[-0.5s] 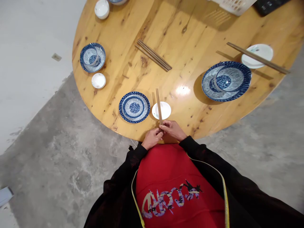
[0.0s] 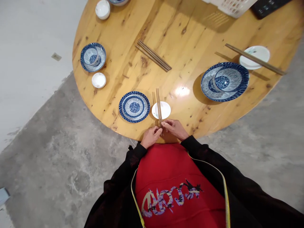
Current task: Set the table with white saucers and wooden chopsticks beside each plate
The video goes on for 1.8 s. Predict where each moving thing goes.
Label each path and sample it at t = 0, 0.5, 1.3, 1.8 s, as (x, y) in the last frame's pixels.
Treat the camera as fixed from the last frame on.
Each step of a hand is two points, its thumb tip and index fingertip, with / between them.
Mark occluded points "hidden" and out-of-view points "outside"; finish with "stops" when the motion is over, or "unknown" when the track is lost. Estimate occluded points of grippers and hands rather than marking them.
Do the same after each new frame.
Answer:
left hand: (161, 129)/(160, 135) (157, 119)/(158, 113) (159, 118)/(158, 113) (149, 125)/(149, 120)
right hand: (162, 123)/(165, 128) (167, 117)/(164, 115) (163, 117)/(161, 114) (168, 78)/(166, 75)

